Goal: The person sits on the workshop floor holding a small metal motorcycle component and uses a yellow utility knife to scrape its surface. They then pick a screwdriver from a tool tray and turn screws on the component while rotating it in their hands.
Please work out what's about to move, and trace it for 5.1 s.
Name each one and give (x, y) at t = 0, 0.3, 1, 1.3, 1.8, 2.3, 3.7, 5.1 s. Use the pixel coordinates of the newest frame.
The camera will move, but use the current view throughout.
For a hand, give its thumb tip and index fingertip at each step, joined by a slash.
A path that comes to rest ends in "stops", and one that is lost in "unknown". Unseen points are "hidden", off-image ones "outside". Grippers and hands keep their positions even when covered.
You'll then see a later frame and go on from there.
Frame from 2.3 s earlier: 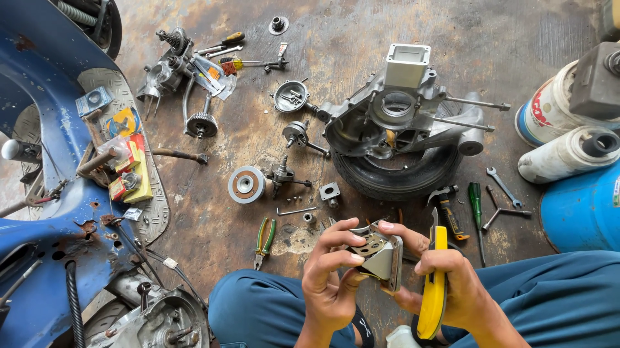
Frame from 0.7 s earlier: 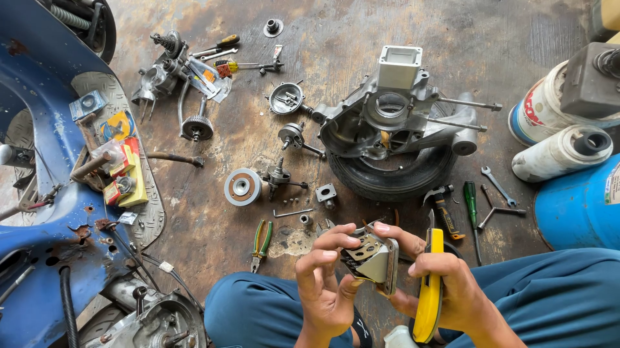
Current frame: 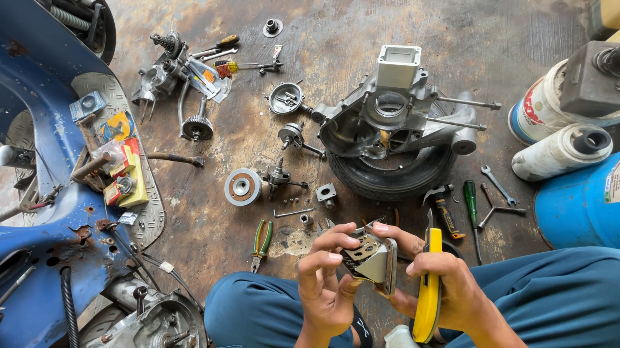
metal reed valve block: (372, 260) (372, 260) (361, 263) (359, 265) (358, 267) (358, 268) (360, 274) (385, 102)
yellow utility knife: (428, 282) (428, 282) (413, 269) (410, 270) (417, 268) (410, 277) (416, 274) (492, 136)
left hand: (359, 276)/(340, 260) (364, 274)/(344, 263) (374, 276)/(336, 252) (374, 277)/(331, 253) (375, 279)/(332, 255) (375, 277)/(336, 252) (379, 284)/(337, 267) (403, 134)/(386, 105)
right hand: (388, 303)/(416, 272) (390, 303)/(415, 271) (377, 297)/(397, 252) (375, 297)/(393, 253) (392, 306)/(402, 246) (377, 291)/(383, 260) (380, 309)/(386, 249) (403, 159)/(451, 49)

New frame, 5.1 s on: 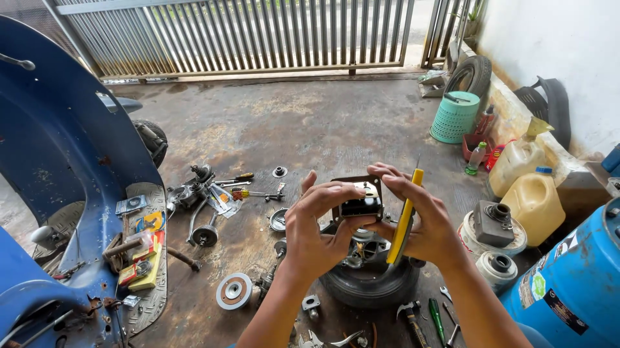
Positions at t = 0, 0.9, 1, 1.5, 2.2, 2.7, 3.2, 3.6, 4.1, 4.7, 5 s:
metal reed valve block: (358, 199) (357, 177) (359, 167) (371, 207) (372, 292) stops
yellow utility knife: (405, 217) (405, 184) (413, 183) (428, 230) (424, 310) (413, 308) (409, 310) (409, 310) (417, 309) stops
left hand: (367, 215)/(359, 198) (373, 194)/(349, 173) (371, 180)/(348, 157) (383, 224)/(356, 202) (382, 310)/(367, 278) (379, 309)/(360, 286) (375, 304)/(373, 292) (375, 304)/(370, 291) (375, 312)/(349, 283) (375, 311)/(358, 297) (375, 314)/(351, 289)
right hand: (369, 231)/(382, 180) (365, 203)/(380, 151) (367, 195)/(386, 138) (376, 244)/(400, 184) (384, 327)/(398, 273) (383, 329)/(385, 284) (378, 330)/(382, 277) (379, 327)/(383, 274) (385, 335)/(398, 268) (386, 338)/(398, 271) (386, 339)/(397, 273)

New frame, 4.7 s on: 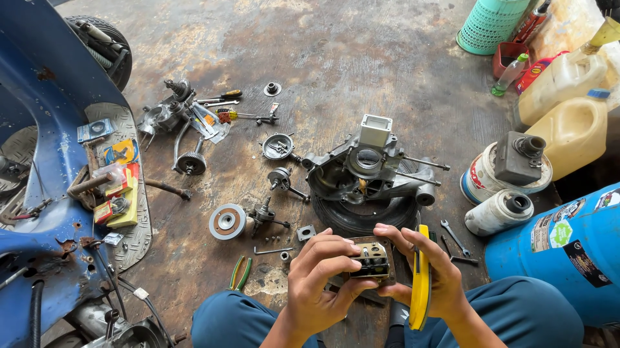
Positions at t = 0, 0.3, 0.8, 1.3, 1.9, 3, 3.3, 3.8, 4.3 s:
metal reed valve block: (371, 261) (371, 261) (368, 260) (370, 263) (368, 264) (367, 270) (367, 275) (354, 269) (304, 233)
yellow utility knife: (420, 277) (421, 277) (421, 280) (420, 279) (428, 281) (436, 282) (436, 285) (402, 276) (383, 270)
left hand: (376, 281)/(357, 267) (375, 283)/(350, 259) (376, 280)/(344, 251) (379, 283)/(347, 257) (374, 283)/(337, 252) (365, 290)/(329, 258) (370, 322)/(338, 249) (335, 246)/(362, 240) (282, 220)/(303, 203)
right hand: (384, 300)/(405, 234) (383, 301)/(403, 236) (385, 298)/(394, 258) (390, 282)/(400, 261) (382, 286)/(396, 259) (372, 315)/(389, 244) (376, 305)/(388, 260) (366, 293)/(370, 253) (370, 264)/(367, 237)

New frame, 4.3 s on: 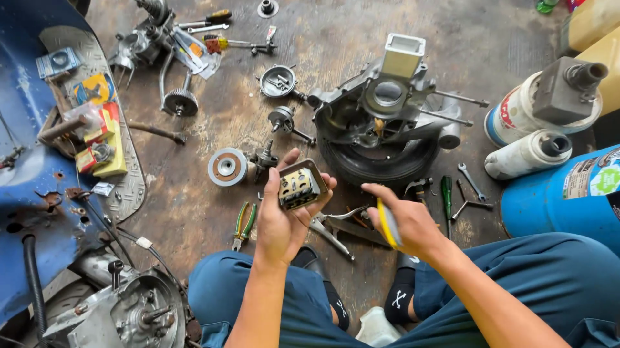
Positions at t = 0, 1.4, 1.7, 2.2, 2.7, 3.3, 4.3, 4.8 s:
metal reed valve block: (299, 186) (361, 209) (511, 255) (585, 252) (563, 246) (591, 251) (531, 205) (526, 205)
yellow utility knife: (388, 224) (416, 216) stops
stubby clear-handled screwdriver: hidden hidden hidden hidden hidden (520, 289) (557, 279) (611, 278)
left hand: (272, 172)/(296, 152) (340, 189)/(358, 173) (509, 230)/(509, 207) (580, 219)/(590, 233) (567, 217)/(570, 232) (592, 222)/(594, 238) (521, 175)/(537, 192) (511, 181)/(531, 190)
right hand: (372, 214)/(369, 186) (390, 207)/(391, 203) (552, 274)/(532, 254) (589, 328)/(585, 313) (521, 293)/(516, 288) (513, 290)/(516, 282) (564, 272)/(552, 266) outside

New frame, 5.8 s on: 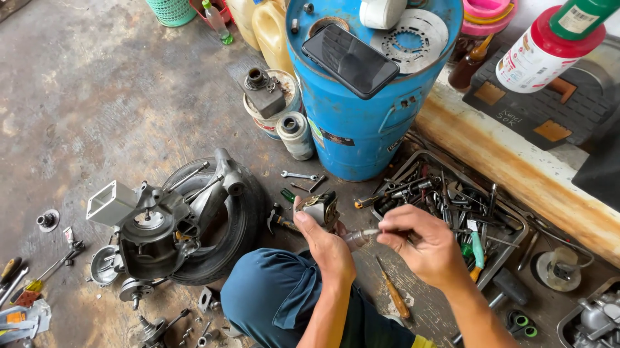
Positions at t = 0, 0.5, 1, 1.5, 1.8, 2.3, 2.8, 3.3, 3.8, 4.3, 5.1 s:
metal reed valve block: (321, 210) (326, 207) (337, 205) (252, 305) (223, 319) (203, 336) outside outside outside outside outside
stubby clear-handled screwdriver: (364, 236) (368, 241) (373, 247) (378, 238) (312, 221) (282, 252) (266, 320) outside outside outside outside
left hand: (301, 216)/(303, 194) (307, 213)/(301, 192) (310, 210)/(310, 184) (225, 340)/(210, 268) (184, 334)/(206, 284) outside/(186, 299) outside/(231, 329) outside outside outside outside
right hand: (380, 241)/(382, 229) (378, 247)/(380, 241) (365, 266)/(365, 241) (383, 244)/(363, 228) (309, 235)/(304, 232) (283, 261)/(275, 258) (272, 333)/(250, 314) outside outside outside outside

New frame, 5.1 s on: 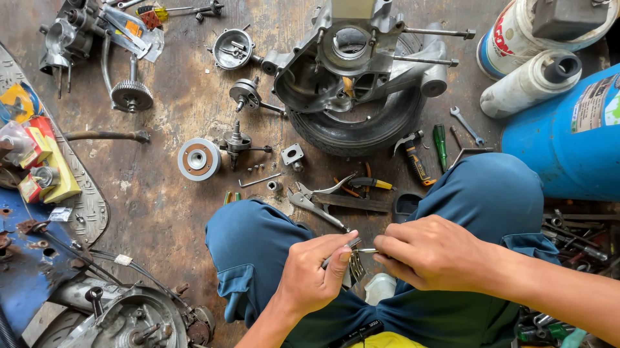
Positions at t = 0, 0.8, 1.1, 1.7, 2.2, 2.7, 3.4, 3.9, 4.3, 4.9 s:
metal reed valve block: (353, 263) (347, 260) (346, 262) (348, 262) (348, 269) (346, 265) (320, 237) (327, 215) (345, 214) (357, 219)
stubby clear-handled screwdriver: (374, 251) (364, 250) (361, 251) (361, 253) (361, 252) (360, 252) (372, 220) (402, 189) (431, 221) (430, 234)
left hand: (350, 250)/(354, 236) (338, 246)/(350, 228) (342, 237)/(352, 239) (344, 242)/(350, 233) (343, 242)/(351, 232) (341, 242)/(350, 232) (307, 218)/(328, 212) (279, 189)/(333, 178) (291, 188)/(352, 174) (304, 185)/(363, 174)
right hand: (378, 258)/(382, 248) (372, 261)/(374, 242) (371, 259)/(373, 244) (367, 257)/(379, 253) (365, 255)/(379, 256) (361, 257)/(377, 257) (374, 229)/(385, 221) (405, 205)/(386, 187) (407, 241)/(398, 200) (387, 249)/(401, 210)

